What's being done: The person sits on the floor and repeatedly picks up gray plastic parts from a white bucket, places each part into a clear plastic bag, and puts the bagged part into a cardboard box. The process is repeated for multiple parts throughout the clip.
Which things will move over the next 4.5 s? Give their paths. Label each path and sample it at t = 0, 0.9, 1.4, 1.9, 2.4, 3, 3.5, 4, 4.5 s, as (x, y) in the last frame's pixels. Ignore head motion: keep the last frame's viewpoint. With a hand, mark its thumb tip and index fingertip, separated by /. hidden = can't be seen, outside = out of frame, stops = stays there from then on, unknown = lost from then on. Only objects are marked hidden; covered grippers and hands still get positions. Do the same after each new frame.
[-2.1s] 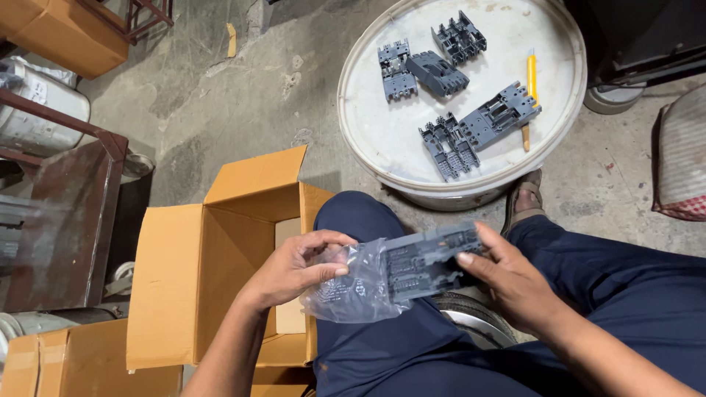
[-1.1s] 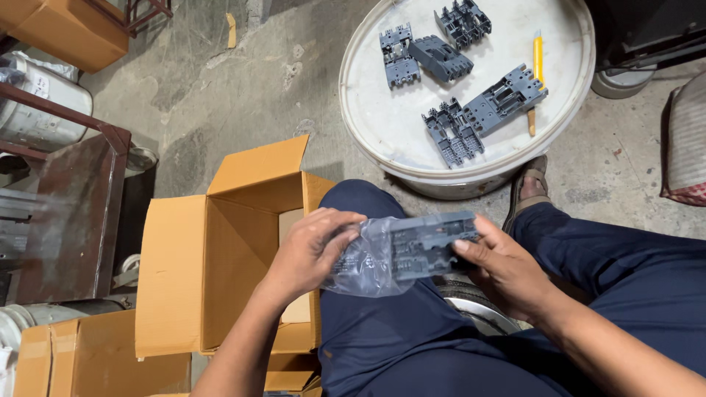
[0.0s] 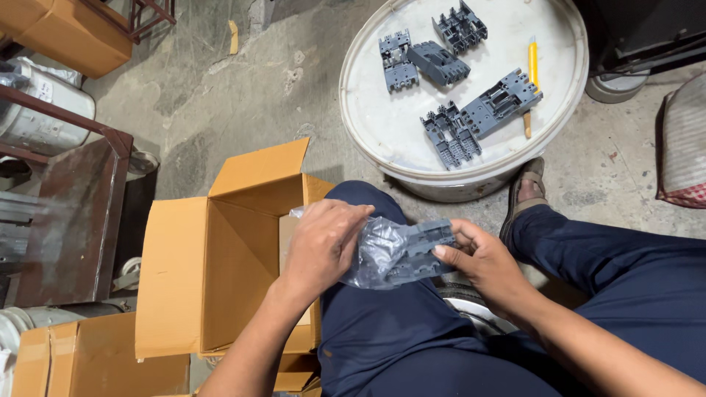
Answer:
gray plastic part: (410, 254) (399, 251) (398, 241) (430, 263) (442, 261) (467, 258) (451, 246) (473, 227) (356, 199)
clear plastic bag: (373, 253) (343, 215) (381, 202) (415, 221) (436, 233) (465, 245) (443, 237) (473, 223) (355, 193)
left hand: (365, 224)/(369, 206) (339, 237)/(354, 199) (360, 207)/(410, 200) (411, 222)/(430, 208) (416, 220)/(456, 231) (482, 279)/(459, 221) (432, 211)/(441, 207) (461, 235)/(459, 203) (345, 227)/(317, 192)
right hand: (438, 249)/(431, 235) (420, 261)/(412, 253) (428, 257)/(448, 209) (450, 253)/(445, 203) (454, 242)/(467, 239) (488, 245)/(497, 246) (484, 228)/(451, 224) (470, 259)/(463, 219) (526, 237)/(517, 205)

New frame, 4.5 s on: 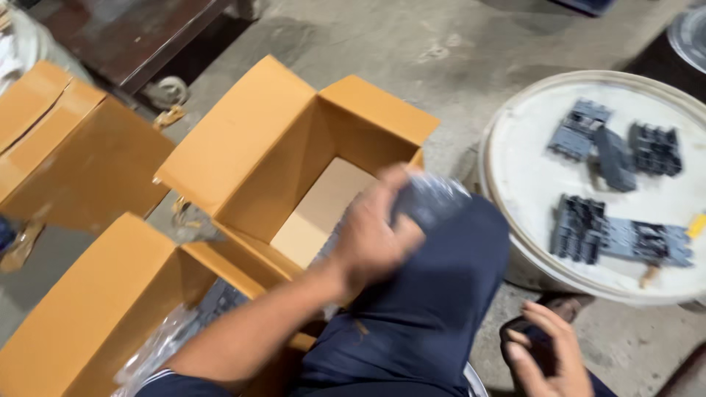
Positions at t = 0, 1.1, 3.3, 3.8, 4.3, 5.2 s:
gray plastic part: (425, 205) (377, 210) (377, 189) (377, 189) (377, 189) hidden
clear plastic bag: (428, 200) (374, 207) (377, 189) (377, 189) (377, 189) hidden
gray plastic part: (580, 228) (580, 228) hidden hidden hidden (509, 309)
clear plastic bag: hidden hidden (211, 321) (210, 325) (201, 235) (386, 260)
left hand: (403, 222)/(405, 174) (406, 212)/(404, 213) (211, 338)/(196, 329) (204, 339)/(189, 331) (200, 287)/(193, 293) (370, 293)/(373, 288)
right hand: (513, 343)/(528, 313) (516, 388)/(521, 374) unknown

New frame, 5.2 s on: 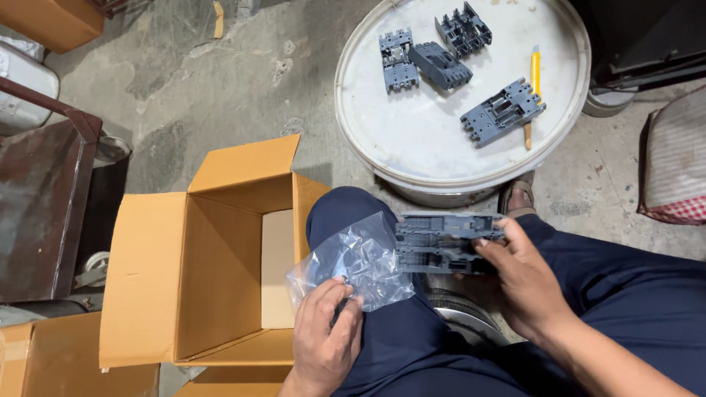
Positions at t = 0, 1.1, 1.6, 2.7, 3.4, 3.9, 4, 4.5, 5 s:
gray plastic part: (447, 244) (425, 262) (416, 269) (372, 275) (392, 245) (453, 248) (454, 247) (438, 299) (437, 282)
clear plastic bag: (351, 267) (352, 261) (363, 264) (328, 239) (380, 222) (452, 239) (447, 242) (431, 288) (429, 271)
left hand: (359, 303)/(355, 298) (343, 296)/(340, 298) (348, 298)/(345, 299) (336, 274)/(326, 222) (359, 235)/(402, 237) (421, 252)/(438, 246) (436, 270)/(426, 236) (432, 275)/(437, 257) (405, 244)/(418, 230)
right hand: (483, 244)/(477, 232) (455, 253)/(444, 260) (439, 264)/(431, 255) (400, 269)/(385, 259) (417, 263)/(441, 229) (453, 231)/(455, 234) (458, 230)/(463, 240) (439, 277)/(436, 265) (444, 279)/(416, 261)

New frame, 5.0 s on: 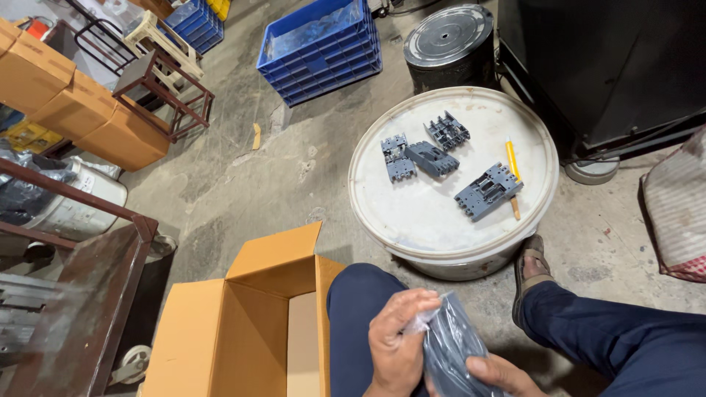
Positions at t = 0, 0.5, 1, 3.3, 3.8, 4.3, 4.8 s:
gray plastic part: (456, 353) (479, 335) (290, 313) (298, 301) stops
clear plastic bag: (448, 342) (479, 327) (290, 313) (298, 302) stops
gray plastic part: (489, 191) (489, 191) (489, 191) hidden hidden hidden (490, 366)
clear plastic bag: hidden hidden hidden outside outside (294, 320) (374, 352)
left hand: (426, 318)/(436, 303) (477, 352)/(454, 297) (285, 300)/(265, 295) outside outside outside/(267, 368) outside/(361, 351)
right hand: (475, 358)/(445, 340) (505, 343)/(493, 312) (563, 329)/(553, 295) unknown

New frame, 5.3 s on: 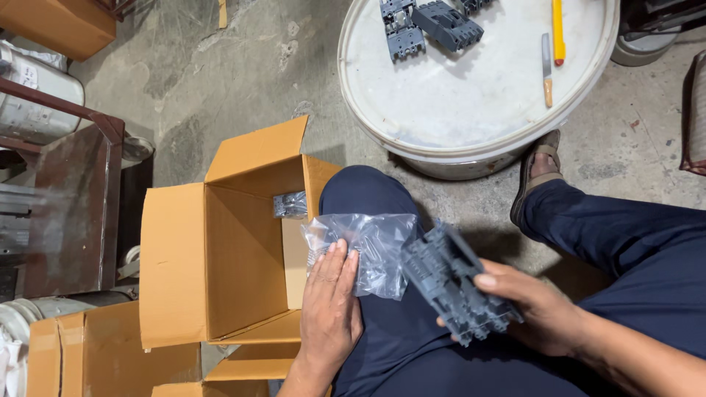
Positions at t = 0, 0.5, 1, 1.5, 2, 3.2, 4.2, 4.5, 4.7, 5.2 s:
gray plastic part: (459, 285) (450, 292) (452, 289) (448, 299) (456, 291) (423, 288) (461, 263) (511, 258) (505, 252) (492, 313)
clear plastic bag: (362, 254) (363, 251) (362, 247) (378, 258) (391, 257) (386, 240) (452, 241) (509, 252) (500, 249) (486, 297)
left hand: (346, 289)/(353, 251) (348, 287)/(356, 250) (338, 273)/(355, 246) (364, 285)/(378, 265) (385, 286)/(396, 269) (376, 249)/(437, 248) (440, 250)/(484, 263) (477, 282)/(480, 263) (505, 307)/(469, 238) (479, 269)/(499, 252)
right hand: (481, 274)/(440, 268) (471, 285)/(430, 270) (482, 257)/(437, 273) (477, 268)/(426, 255) (491, 265)/(434, 249) (448, 279)/(454, 262) (489, 270)/(504, 263) (516, 244)/(541, 258) (524, 263)/(549, 273) (546, 263)/(528, 244)

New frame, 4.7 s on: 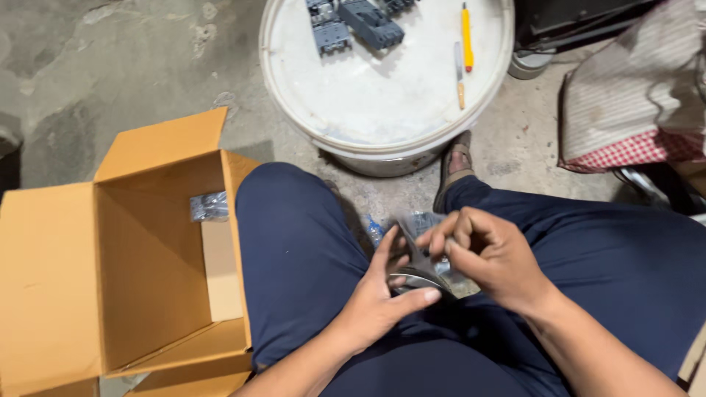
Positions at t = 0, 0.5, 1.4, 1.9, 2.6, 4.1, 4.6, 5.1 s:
gray plastic part: (428, 243) (419, 300) (362, 150) (244, 240) (248, 246) (228, 211) stops
clear plastic bag: (424, 240) (413, 285) (360, 145) (244, 240) (248, 246) (229, 212) stops
clear plastic bag: hidden hidden hidden hidden hidden outside outside (208, 303)
gray plastic part: (371, 24) (371, 24) (371, 24) hidden hidden hidden hidden (453, 129)
left hand: (429, 294)/(397, 232) (406, 260)/(423, 243) (347, 198)/(301, 151) (221, 233)/(221, 229) (231, 244)/(238, 237) outside (268, 392)/(272, 383) (194, 314)/(193, 302)
right hand: (444, 252)/(464, 259) (462, 251)/(447, 235) (463, 254)/(461, 190) (488, 246)/(479, 222) (507, 265)/(498, 242) unknown

